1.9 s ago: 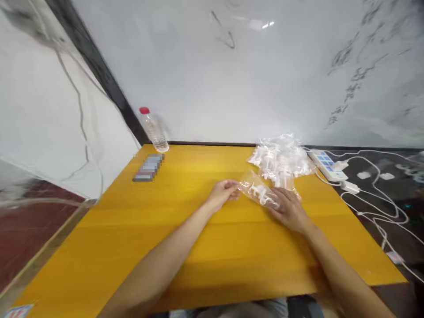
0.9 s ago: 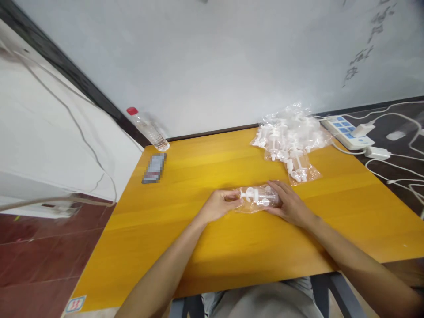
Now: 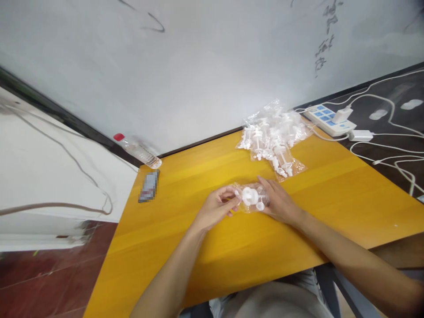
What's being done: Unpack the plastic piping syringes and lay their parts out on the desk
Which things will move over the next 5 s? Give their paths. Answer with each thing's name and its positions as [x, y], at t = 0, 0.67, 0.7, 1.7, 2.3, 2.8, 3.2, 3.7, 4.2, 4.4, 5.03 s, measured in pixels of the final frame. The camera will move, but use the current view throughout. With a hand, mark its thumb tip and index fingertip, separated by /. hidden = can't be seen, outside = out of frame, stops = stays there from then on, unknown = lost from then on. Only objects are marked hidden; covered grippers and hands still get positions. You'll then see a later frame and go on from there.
clear plastic bag: [250, 197] [243, 191] [243, 191] [239, 206] [235, 204] [236, 205] [236, 209] [234, 210] [235, 211] [237, 207] [240, 195]
clear syringe barrel: [258, 196] [251, 191] [251, 192] [243, 204] [240, 202] [241, 201] [240, 203] [236, 205] [235, 206] [233, 203] [205, 193]
white syringe plunger with cap: [247, 195] [228, 185] [228, 185] [220, 209] [222, 207] [227, 203] [225, 207] [222, 209] [223, 209] [219, 209] [188, 198]
left hand: [243, 198]/[238, 198] [209, 174]/[210, 161] [210, 173]/[211, 160] [217, 213]/[212, 210] [222, 208]/[211, 211] [222, 203]/[213, 209] [226, 213]/[225, 204] [225, 212]/[226, 200] [233, 217]/[232, 203] [226, 215]/[226, 207] [193, 207]/[192, 197]
right hand: [254, 206]/[257, 176] [254, 199]/[261, 172] [254, 199]/[261, 172] [246, 209]/[245, 183] [241, 216]/[239, 182] [243, 207]/[239, 182] [240, 209]/[235, 186] [236, 206]/[233, 195] [234, 207]/[230, 193] [238, 205]/[232, 187] [248, 197]/[248, 181]

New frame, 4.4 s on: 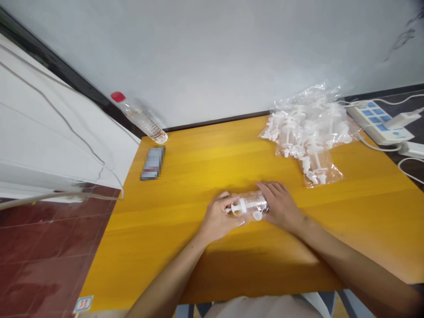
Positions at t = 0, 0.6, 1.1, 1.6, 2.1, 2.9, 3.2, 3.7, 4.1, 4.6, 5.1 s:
clear plastic bag: [254, 206] [260, 195] [294, 195] [308, 196] stops
clear syringe barrel: [253, 204] [232, 194] [220, 196] [228, 188] [224, 186] [226, 189] [227, 191] [228, 190] [229, 188] [226, 192] [227, 192]
white syringe plunger with cap: [237, 208] [211, 196] [201, 202] [211, 194] [208, 192] [212, 194] [213, 198] [213, 197] [213, 196] [210, 197] [209, 198]
white piping nozzle: hidden [254, 186] [243, 185] [249, 178] [244, 177] [251, 178] [250, 181] [249, 180] [254, 176] [249, 182] [253, 183]
left hand: [246, 218]/[246, 207] [219, 210]/[215, 196] [210, 210]/[207, 199] [225, 203]/[222, 183] [221, 197]/[218, 184] [223, 201]/[222, 186] [217, 192]/[222, 188] [225, 202]/[222, 187] [226, 201]/[223, 187] [221, 203]/[221, 190] [222, 205]/[220, 189]
right hand: [257, 206]/[254, 185] [273, 201]/[276, 182] [299, 214]/[318, 173] [246, 168]/[255, 191] [237, 170]/[248, 189] [239, 170]/[249, 188] [239, 171]/[250, 190] [241, 171]/[253, 187] [238, 172]/[250, 189] [239, 177]/[251, 194] [239, 177]/[257, 192]

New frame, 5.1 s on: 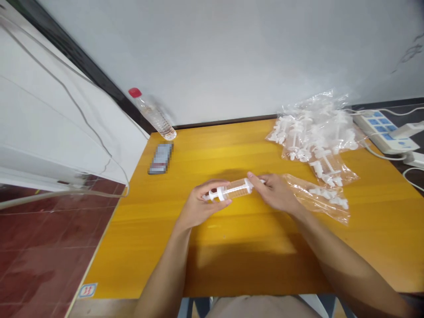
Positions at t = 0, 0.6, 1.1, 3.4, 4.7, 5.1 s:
clear syringe barrel: [235, 188] [232, 187] [214, 182] [203, 139] [196, 140] [196, 140]
white syringe plunger with cap: [218, 193] [216, 191] [200, 193] [189, 137] [182, 145] [185, 136]
white piping nozzle: [260, 182] [258, 178] [238, 166] [202, 159] [208, 141] [206, 137]
left hand: [231, 201]/[228, 186] [228, 199]/[226, 183] [205, 180]/[208, 189] [192, 140]/[186, 141] [186, 157]/[185, 153] [191, 148]/[188, 139]
right hand: [248, 174]/[264, 190] [248, 179]/[258, 193] [232, 174]/[226, 174] [197, 135]/[208, 137] [208, 145]/[210, 139] [205, 143]/[208, 141]

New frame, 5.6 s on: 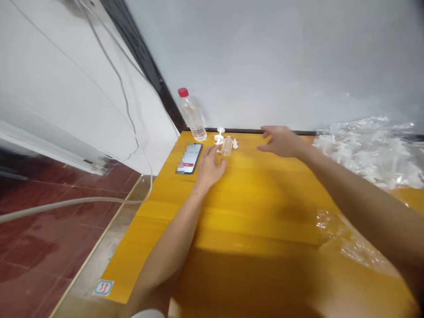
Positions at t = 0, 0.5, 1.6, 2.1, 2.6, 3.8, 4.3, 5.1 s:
clear plastic bag: [351, 240] [383, 257] [316, 221] [327, 222] [328, 220] [348, 240] [333, 240] [333, 240]
white piping nozzle: hidden hidden hidden hidden hidden [273, 220] [257, 202] hidden
white piping nozzle: hidden hidden hidden hidden hidden [298, 231] [298, 231] [287, 224]
white piping nozzle: hidden hidden hidden hidden hidden [325, 239] [325, 239] [297, 231]
white piping nozzle: hidden hidden hidden hidden hidden [290, 213] [301, 219] [300, 218]
white piping nozzle: hidden hidden hidden hidden hidden [291, 219] [302, 225] [302, 227]
left hand: [223, 161]/[224, 148] [337, 234]/[328, 230] [284, 221]/[279, 202] [285, 224]/[282, 214] [283, 224]/[283, 208] [280, 227]/[282, 211] [260, 206]/[262, 200] [278, 230]/[286, 225]

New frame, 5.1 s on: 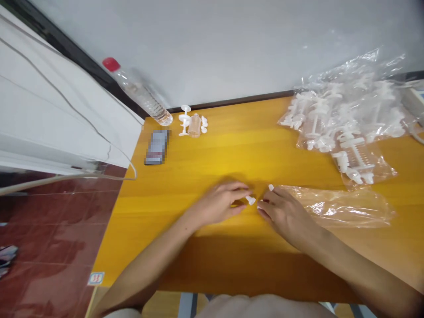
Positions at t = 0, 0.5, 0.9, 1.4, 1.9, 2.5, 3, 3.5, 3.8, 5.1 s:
white piping nozzle: [250, 201] [206, 140] [205, 134] stops
white piping nozzle: [259, 206] [220, 133] [208, 125] [207, 129] [207, 129] [207, 129] [207, 129] hidden hidden hidden
white piping nozzle: [271, 187] [271, 187] [271, 187] [271, 187] [272, 196] [242, 184] [213, 148] [204, 133] [210, 134] [210, 134]
white piping nozzle: [274, 198] [275, 199] [275, 199] [275, 199] [274, 200] [243, 189] [227, 152] [210, 130] stops
left hand: [247, 206]/[255, 200] [202, 140]/[204, 141] [201, 136]/[203, 132] [220, 160]/[219, 159] [274, 204]/[273, 196] [243, 193]/[244, 185] [214, 151]/[214, 149] [204, 136]/[207, 128] [230, 179]/[230, 180] [302, 157]/[293, 149]
right hand: [262, 207]/[262, 213] [220, 136]/[220, 136] [208, 129]/[207, 124] [243, 140]/[243, 129] [285, 200]/[283, 190] [268, 194]/[269, 188] [229, 156]/[233, 159] [209, 127]/[217, 131] [223, 123]/[228, 124] unknown

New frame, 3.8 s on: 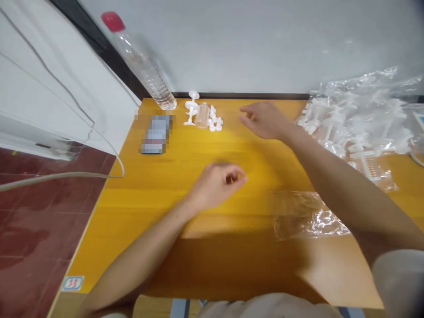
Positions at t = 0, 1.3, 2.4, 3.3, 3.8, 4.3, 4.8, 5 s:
clear plastic bag: [310, 216] hidden outside stops
bagged piping syringe: hidden hidden [287, 200] [293, 212] [291, 219] [314, 237] [304, 235] [294, 234]
left hand: [245, 178]/[243, 180] [317, 163]/[307, 153] [287, 236]/[282, 221] [270, 224]/[272, 210] [271, 225]/[274, 220] [282, 223]/[285, 215] [265, 224]/[261, 216] [255, 218]/[249, 212]

